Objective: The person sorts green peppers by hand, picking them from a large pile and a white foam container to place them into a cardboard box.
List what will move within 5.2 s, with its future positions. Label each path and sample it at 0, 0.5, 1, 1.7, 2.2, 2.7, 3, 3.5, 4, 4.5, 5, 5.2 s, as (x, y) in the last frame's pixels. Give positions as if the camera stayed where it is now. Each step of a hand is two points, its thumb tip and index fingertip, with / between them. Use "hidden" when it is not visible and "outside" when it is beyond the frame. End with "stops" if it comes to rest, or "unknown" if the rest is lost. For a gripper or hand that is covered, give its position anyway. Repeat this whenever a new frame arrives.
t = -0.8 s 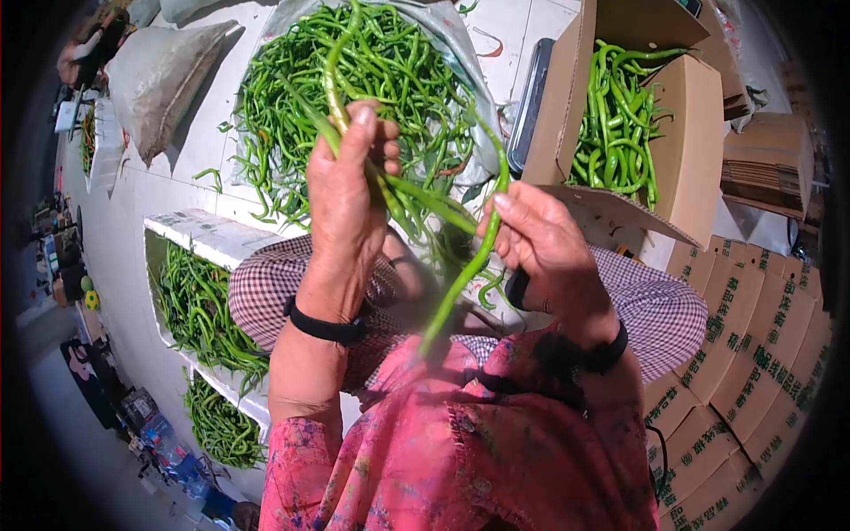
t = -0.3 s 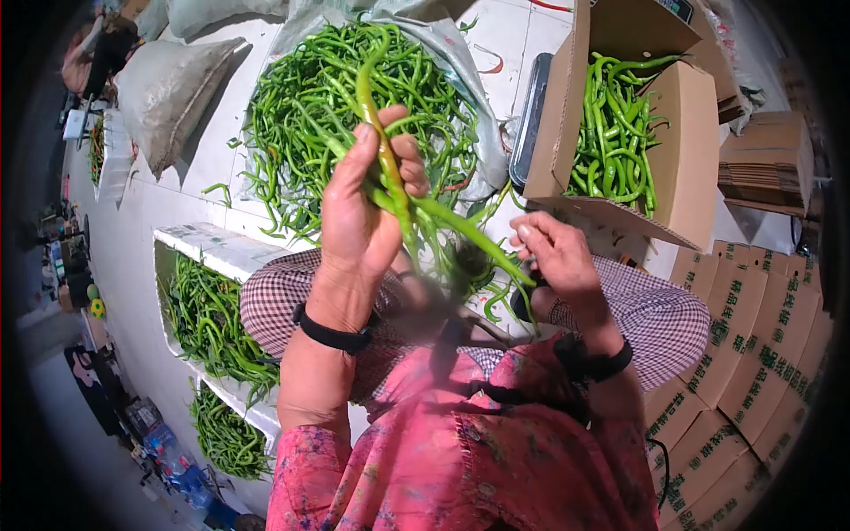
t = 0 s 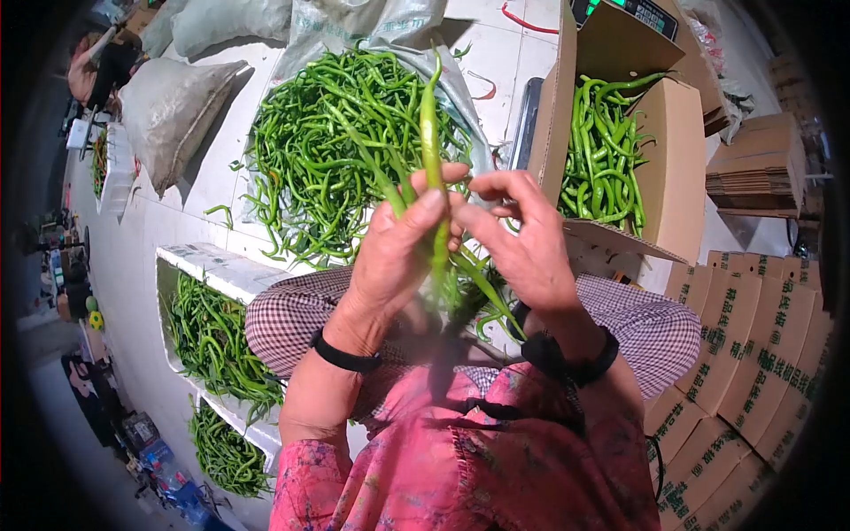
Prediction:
bunch of green peppers, one orange-tinged: (428, 212) (442, 228) (433, 239) (462, 233) (470, 227) (534, 240) (534, 244) (494, 227) (483, 249) (656, 195) (602, 136) (602, 136)
left hand: (431, 189)/(455, 166) (438, 200)/(433, 165) (401, 185)/(412, 154) (454, 216)/(445, 161) (444, 204)/(455, 192) (466, 261)/(477, 238) (481, 281)/(490, 251) (526, 267)/(500, 226) (506, 256)/(514, 215) (551, 315)/(553, 250) (319, 158)/(331, 142) (317, 168)/(323, 162)
right hand: (460, 215)/(472, 199) (498, 188)/(473, 194) (512, 248)/(508, 242) (506, 284)/(500, 281) (474, 281)/(477, 264) (539, 265)/(516, 249) (543, 276)/(513, 249) (494, 290)/(498, 243) (493, 310)/(511, 262) (660, 273)/(641, 237) (653, 128)/(654, 121) (658, 101)/(652, 87)

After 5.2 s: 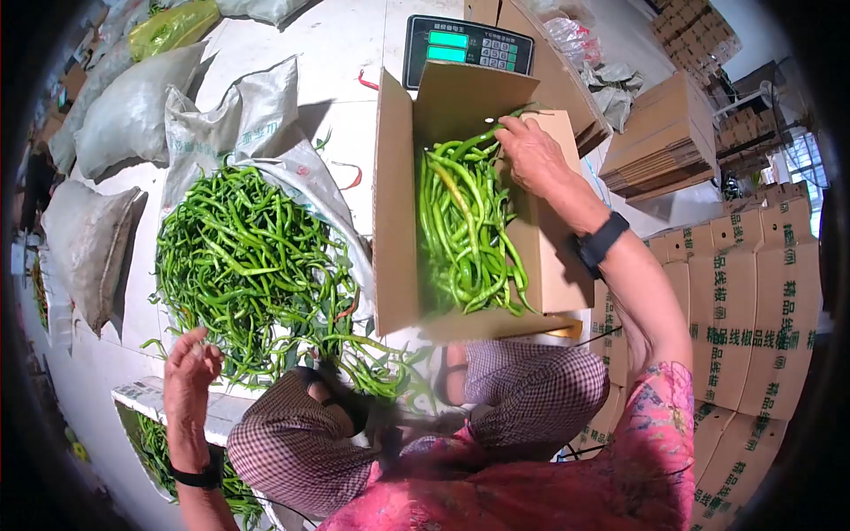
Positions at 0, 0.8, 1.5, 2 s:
long curved green pepper: (481, 138) (488, 111) hidden hidden
left hand: (199, 346)/(204, 332) (268, 373)/(272, 367) (258, 372)/(261, 369) (247, 279)/(244, 274)
right hand: (513, 151)/(504, 136) (519, 139)/(531, 124) (486, 163)/(491, 149) (305, 365)/(302, 352)

